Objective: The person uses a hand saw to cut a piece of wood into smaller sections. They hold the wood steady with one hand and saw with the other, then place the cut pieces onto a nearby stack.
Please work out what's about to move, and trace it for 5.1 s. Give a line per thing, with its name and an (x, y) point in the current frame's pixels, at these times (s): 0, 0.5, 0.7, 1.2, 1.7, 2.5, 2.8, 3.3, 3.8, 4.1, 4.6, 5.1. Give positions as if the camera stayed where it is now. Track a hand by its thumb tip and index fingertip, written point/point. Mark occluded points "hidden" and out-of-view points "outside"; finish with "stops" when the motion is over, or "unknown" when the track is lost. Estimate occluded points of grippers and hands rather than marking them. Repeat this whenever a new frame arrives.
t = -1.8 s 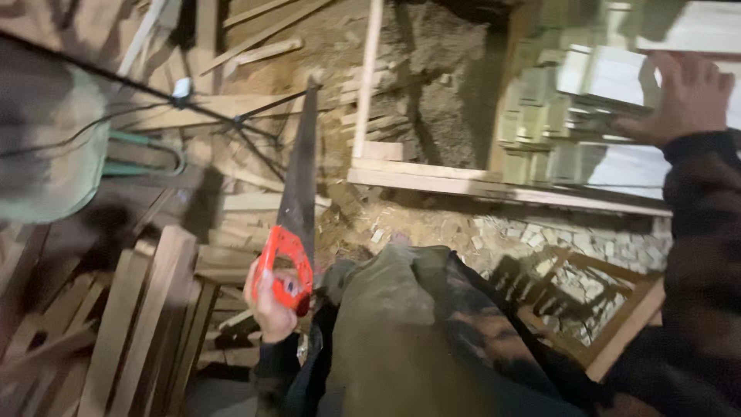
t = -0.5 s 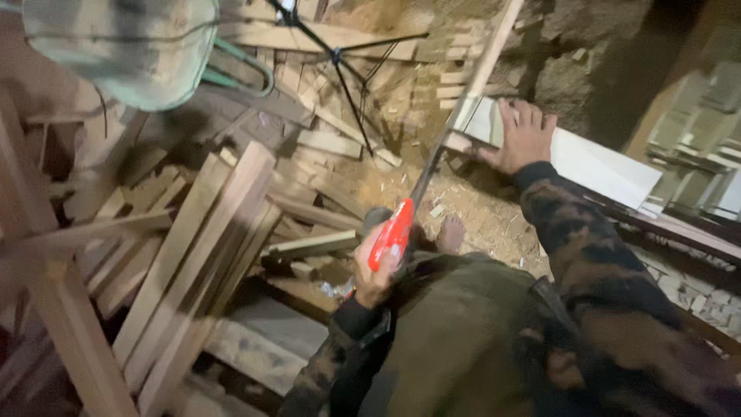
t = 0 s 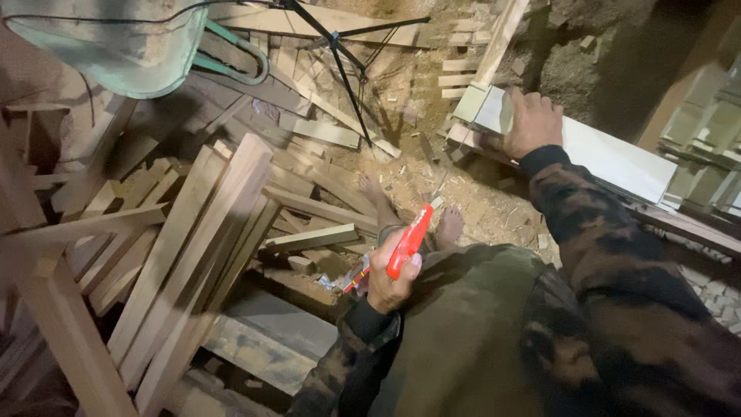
hand saw with red handle: (433, 199) (423, 227) (450, 178) (421, 143) (440, 182) (430, 189) (397, 207) (408, 184) (422, 173) (426, 148) (407, 192) (419, 179)
white wooden board: (567, 145) (573, 139) (571, 137) (569, 133) (565, 141) (562, 137) (571, 143) (574, 121) (572, 125) (572, 127) (570, 127) (576, 128)
left hand: (415, 256)/(412, 226) (394, 317)/(394, 273) (430, 254)/(426, 219) (389, 207)/(395, 190) (414, 261)/(411, 234) (409, 268)/(405, 236) (373, 263)/(370, 238) (337, 249)/(363, 245) (348, 227)/(366, 238) (349, 203)/(366, 235) (335, 245)/(351, 272) (344, 230)/(359, 255)
right hand: (491, 135)/(513, 90) (500, 137)/(521, 90) (506, 129)/(521, 90) (492, 134)/(517, 83) (494, 138)/(512, 98) (495, 138)/(509, 90) (496, 141)/(517, 86) (496, 129)/(519, 77) stops

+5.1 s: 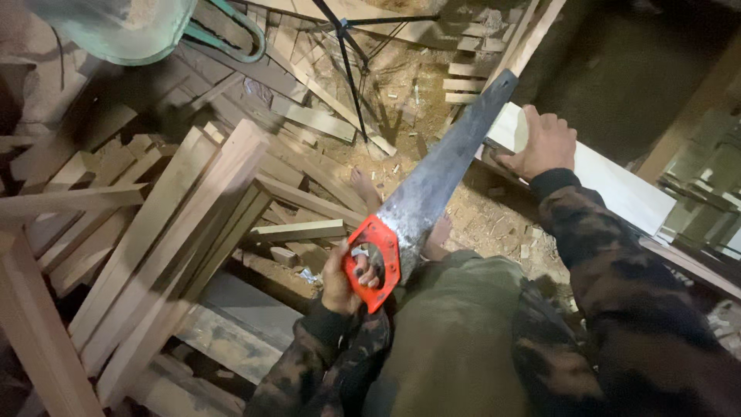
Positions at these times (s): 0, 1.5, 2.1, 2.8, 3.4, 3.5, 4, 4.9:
hand saw with red handle: (423, 195) (463, 189) (461, 194) (478, 157) (468, 173) (456, 193) (476, 166) (437, 176)
left hand: (341, 238)/(353, 265) (422, 288)/(422, 249) (427, 286)/(428, 247) (445, 255)/(442, 223) (440, 264)/(441, 234) (423, 283)/(422, 251) (442, 249)/(439, 219) (358, 222)/(368, 250)
right hand: (500, 157)/(526, 108) (510, 159)/(529, 110) (512, 157)/(527, 110) (514, 152)/(526, 109) (520, 146)/(529, 105) (518, 150)/(529, 107) (510, 156)/(528, 107) (499, 153)/(529, 108)

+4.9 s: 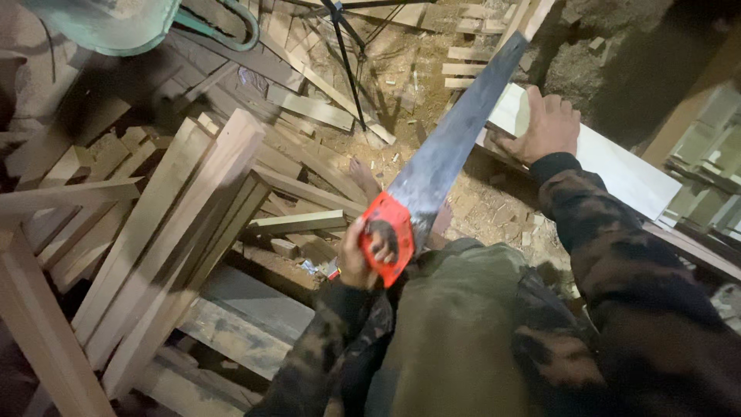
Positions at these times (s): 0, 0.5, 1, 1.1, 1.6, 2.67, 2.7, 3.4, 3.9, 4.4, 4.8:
hand saw with red handle: (438, 164) (434, 143) (424, 156) (432, 146) (437, 192) (446, 202) (449, 196) (467, 158) (440, 200) (450, 180) (475, 117)
left hand: (358, 214)/(370, 242) (353, 198)/(376, 200) (358, 235)/(370, 212) (371, 242)/(377, 216) (415, 253)/(410, 221) (407, 290)/(404, 256) (410, 286)/(408, 252) (439, 235)/(435, 208) (401, 302)/(403, 263) (413, 286)/(410, 245) (447, 210)/(444, 185)
right hand: (501, 138)/(531, 90) (501, 134)/(535, 90) (527, 130)/(559, 113) (523, 135)/(554, 118) (512, 131)/(532, 109) (509, 92)/(520, 114) (509, 92)/(520, 114) (514, 91)/(520, 113) (514, 86)/(520, 106) (512, 86)/(519, 103) (508, 87)/(518, 103)

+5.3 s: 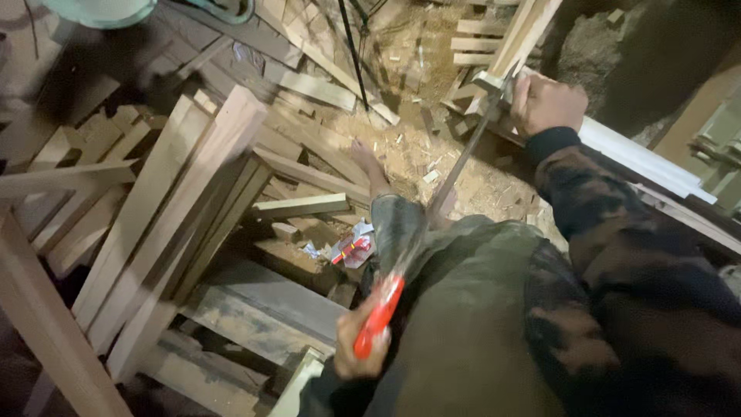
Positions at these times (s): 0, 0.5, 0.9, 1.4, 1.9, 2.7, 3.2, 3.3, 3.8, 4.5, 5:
hand saw with red handle: (438, 205) (488, 112) (429, 140) (438, 144) (435, 148) (428, 154) (431, 155) (431, 160) (454, 179) (447, 187) (471, 148)
white wooden board: (594, 137) (591, 137) (597, 140) (596, 133) (591, 149) (575, 176) (581, 149) (589, 138) (578, 134) (577, 135) (572, 141)
left hand: (384, 327)/(389, 286) (450, 212)/(445, 179) (388, 248)/(384, 214) (394, 251)/(388, 217) (388, 247)/(388, 213) (348, 235)/(369, 212) (378, 251)/(381, 222) (389, 252)/(388, 222) (430, 256)/(425, 226) (414, 305)/(406, 265) (455, 238)/(448, 201)
right hand: (521, 87)/(527, 103) (521, 83)/(531, 103) (514, 80)/(527, 72) (494, 75)/(523, 84) (529, 62)/(519, 87) (511, 153)/(521, 112) (505, 152)/(508, 100) (505, 146)/(507, 93) (512, 140)/(518, 89) (515, 149)/(519, 93) (515, 147)/(517, 96)

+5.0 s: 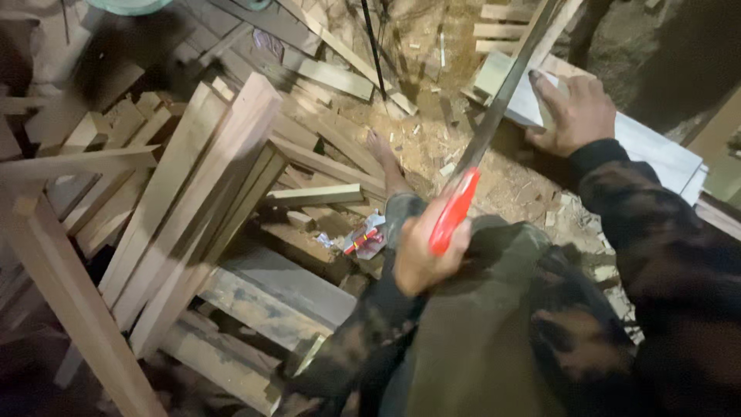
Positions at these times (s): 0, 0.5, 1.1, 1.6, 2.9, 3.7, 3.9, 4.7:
hand saw with red handle: (486, 130) (471, 165) (429, 119) (461, 170) (390, 120) (423, 128) (424, 129) (458, 154)
white wooden board: (593, 127) (594, 128) (585, 126) (588, 126) (621, 121) (590, 131) (579, 132) (591, 108)
left hand: (466, 223)/(460, 185) (432, 272)/(431, 230) (399, 206)/(398, 178) (417, 284)/(414, 243) (348, 223)/(350, 191) (374, 227)/(380, 198) (376, 226)/(378, 196) (439, 229)/(429, 199)
right hand: (532, 133)/(537, 79) (531, 139)/(537, 82) (526, 134)/(531, 75) (529, 137)/(535, 80) (673, 133)/(653, 125) (566, 172)/(575, 109) (561, 158)/(587, 116) (518, 65)/(536, 61)

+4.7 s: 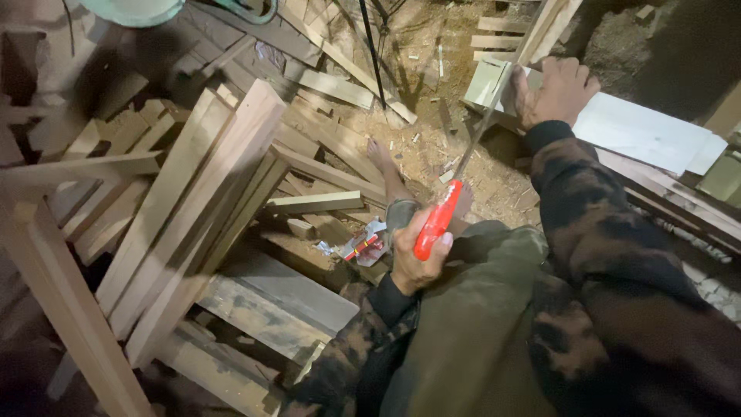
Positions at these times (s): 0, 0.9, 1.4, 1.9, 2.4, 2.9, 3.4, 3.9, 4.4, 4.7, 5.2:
hand saw with red handle: (465, 162) (472, 132) (438, 200) (452, 168) (491, 104) (450, 119) (432, 157) (455, 115) (418, 129) (389, 144) (428, 137)
left hand: (446, 236)/(436, 207) (446, 227)/(444, 195) (403, 298)/(403, 259) (416, 275)/(417, 234) (446, 196)/(446, 171) (401, 196)/(414, 179) (350, 238)/(371, 229) (378, 178)/(392, 191) (345, 201)/(365, 196) (316, 219)/(339, 221) (367, 222)/(381, 206)
right hand: (524, 77)/(542, 74) (524, 76)/(542, 73) (527, 67)/(550, 74) (527, 62)/(551, 72) (526, 61)/(554, 64) (522, 69)/(548, 71) (521, 68)/(547, 73) (523, 70)/(550, 76) (533, 72)/(569, 60) (572, 109)/(610, 98) (517, 115)/(557, 78)

